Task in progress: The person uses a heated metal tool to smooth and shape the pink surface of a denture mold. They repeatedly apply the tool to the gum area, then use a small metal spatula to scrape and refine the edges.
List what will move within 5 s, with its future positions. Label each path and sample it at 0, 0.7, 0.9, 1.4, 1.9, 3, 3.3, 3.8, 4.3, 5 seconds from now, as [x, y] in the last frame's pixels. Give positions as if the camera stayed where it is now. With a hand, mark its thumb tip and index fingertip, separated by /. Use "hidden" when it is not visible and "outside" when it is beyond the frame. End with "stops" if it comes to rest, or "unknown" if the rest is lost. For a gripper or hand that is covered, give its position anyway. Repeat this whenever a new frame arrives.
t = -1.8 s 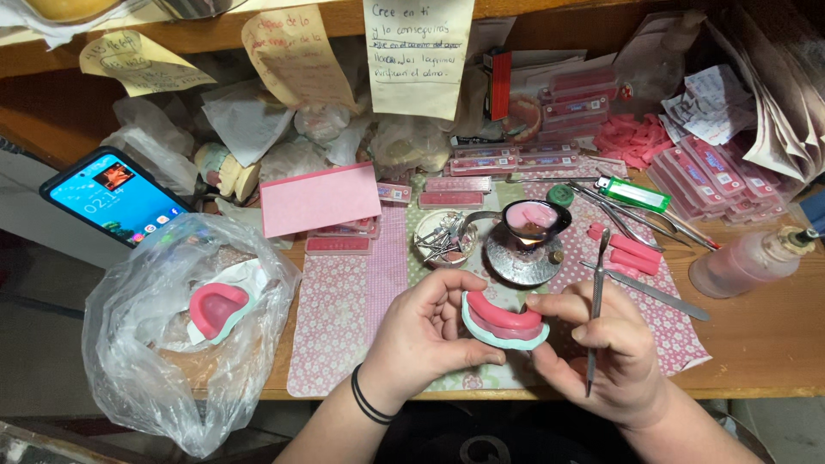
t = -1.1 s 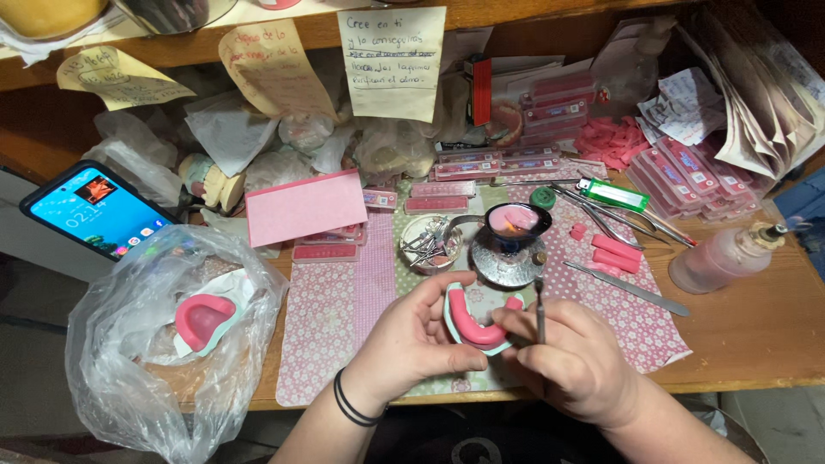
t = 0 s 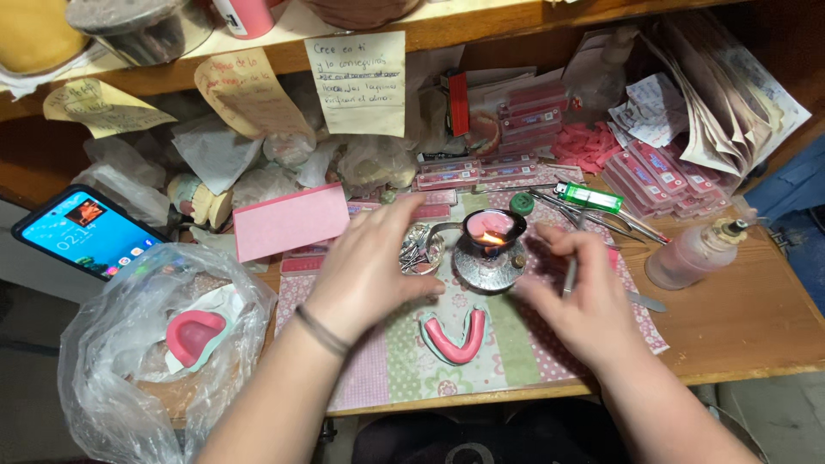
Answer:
U-shaped pink wax denture on a mint cast: [452, 339] [452, 339] [452, 339] [452, 339] [452, 339] [403, 277] [406, 243] [421, 261] [431, 265] [434, 267]
slim metal wax spatula: [571, 271] [547, 264] [552, 271] [563, 269] [566, 265] [588, 273] [574, 291] [573, 285] [569, 279] [566, 231]
small white cup of metal bits with attached wax spoon: [420, 249] [423, 239] [421, 235] [413, 237] [405, 234] stops
left hand: [442, 295]/[420, 201] [435, 276]/[430, 186] [432, 270]/[425, 182] [421, 268]/[406, 187] [480, 389]/[418, 299] [413, 318]/[380, 241] [417, 280]/[379, 210] [435, 298]/[403, 224] [434, 299]/[415, 229] [431, 299]/[422, 231]
right hand: [523, 283]/[554, 254] [496, 305]/[534, 252] [501, 314]/[540, 262] [507, 320]/[548, 273] [510, 322]/[552, 274] [626, 255]/[573, 263] [599, 270]/[549, 280] [564, 268]/[545, 268] [548, 274]/[539, 266] [580, 220]/[564, 222]

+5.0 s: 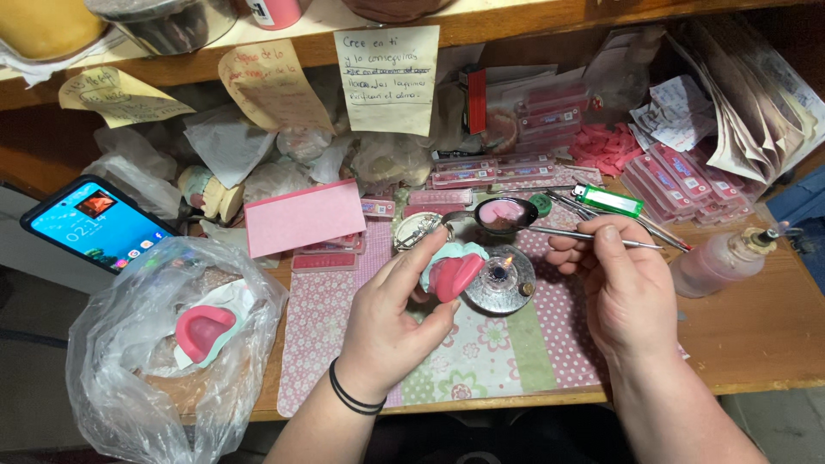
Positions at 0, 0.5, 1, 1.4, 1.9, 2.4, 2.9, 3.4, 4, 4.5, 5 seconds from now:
U-shaped pink wax denture on a mint cast: [454, 272] [459, 276] [465, 284] [463, 281] [463, 283] [465, 287] [463, 286] [459, 274] stops
slim metal wax spatula: [589, 237] [597, 244] [571, 283] [599, 236] [594, 246] [566, 281] [554, 298] [587, 240] [567, 291] [550, 304] [547, 314]
left hand: [449, 304]/[443, 234] [445, 306]/[452, 241] [445, 315]/[465, 252] [447, 313]/[455, 243] [441, 314]/[458, 245] [442, 317]/[461, 249] [442, 317]/[461, 247] [450, 311]/[449, 239] stops
right hand: [605, 226]/[586, 228] [619, 233]/[589, 235] [582, 275]/[560, 277] [620, 223]/[587, 223] [610, 230]/[578, 234] [587, 270]/[562, 275] [569, 300]/[544, 299] [603, 227]/[575, 227] [571, 286]/[546, 284] [554, 308]/[533, 300] [550, 321]/[526, 307]

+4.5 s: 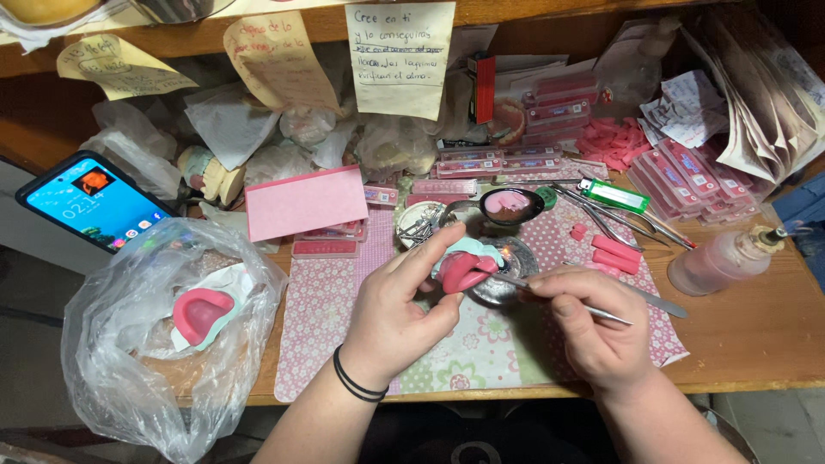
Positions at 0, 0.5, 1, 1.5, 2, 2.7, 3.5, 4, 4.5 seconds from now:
slim metal wax spatula: [557, 295] [554, 305] [571, 300] [593, 240] [553, 295] [599, 249] [541, 303] [544, 313] [565, 302]
right hand: [561, 299]/[539, 291] [557, 312]/[532, 297] [574, 299]/[551, 290] [602, 230]/[584, 230] [560, 301]/[538, 289] [607, 239]/[587, 237] [546, 317]/[528, 298] [538, 326]/[522, 305] [559, 305]/[541, 290]

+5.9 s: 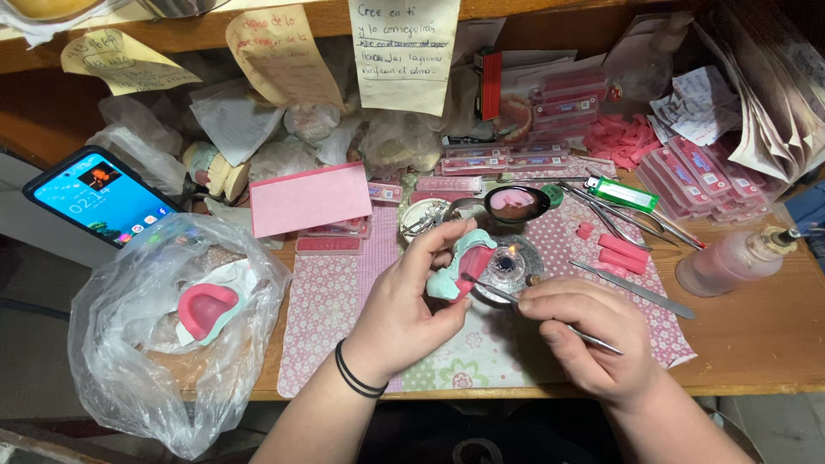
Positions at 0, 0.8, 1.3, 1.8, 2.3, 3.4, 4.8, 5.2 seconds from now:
U-shaped pink wax denture on a mint cast: [462, 267] [447, 263] [453, 274] [453, 278] [447, 267] [454, 286] [456, 277] [450, 270]
slim metal wax spatula: [541, 313] [603, 239] [601, 279] [543, 306] [602, 237] [539, 297] [543, 285] [594, 231]
left hand: [465, 299]/[466, 226] [456, 306]/[450, 220] [458, 297]/[462, 225] [458, 284]/[462, 229] [468, 312]/[450, 220] [457, 288]/[457, 243] [457, 293]/[454, 242] [454, 291]/[445, 231]
right hand: [549, 327]/[527, 312] [612, 229]/[590, 228] [605, 279]/[580, 268] [549, 319]/[526, 300] [617, 229]/[592, 225] [551, 305]/[529, 294] [549, 293]/[530, 282] [607, 224]/[591, 221]

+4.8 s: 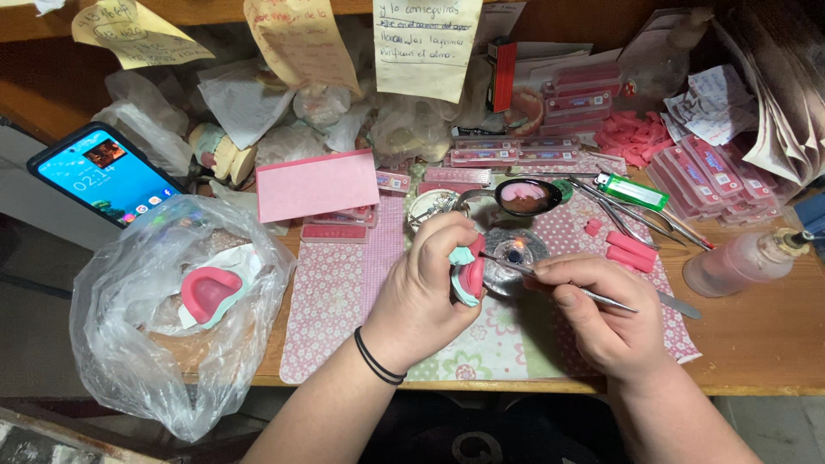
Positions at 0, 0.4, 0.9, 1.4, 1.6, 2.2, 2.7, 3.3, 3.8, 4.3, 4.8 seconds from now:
slim metal wax spatula: [557, 281] [611, 229] [599, 267] [550, 288] [601, 277] [604, 261] [606, 261] [633, 245] [615, 229] [563, 280] [554, 297]
right hand: [563, 289]/[543, 278] [624, 222]/[607, 219] [597, 264]/[578, 257] [555, 297]/[539, 285] [602, 269]/[572, 265] [609, 248]/[593, 250] [609, 251]/[592, 252] [625, 228]/[609, 229] [620, 217]/[602, 217] [559, 286]/[543, 275] [553, 300]/[536, 297]

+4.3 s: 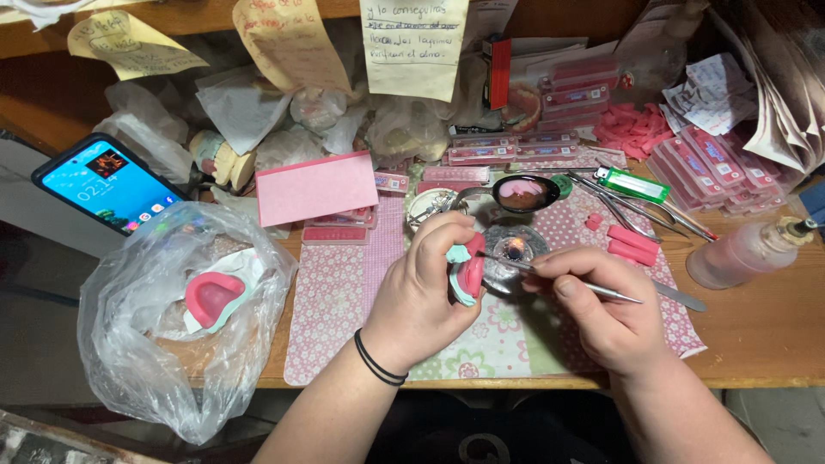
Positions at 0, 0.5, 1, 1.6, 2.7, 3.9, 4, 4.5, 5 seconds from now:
slim metal wax spatula: [561, 278] [551, 295] [625, 248] [619, 243] [578, 290] [552, 288] [556, 299] [616, 232] [602, 268]
right hand: [556, 284]/[540, 274] [550, 298]/[533, 296] [623, 236]/[601, 232] [615, 232]/[594, 229] [556, 291]/[538, 285] [548, 300]/[534, 291] [547, 306]/[532, 299] [619, 222]/[603, 220] [591, 260]/[574, 256]

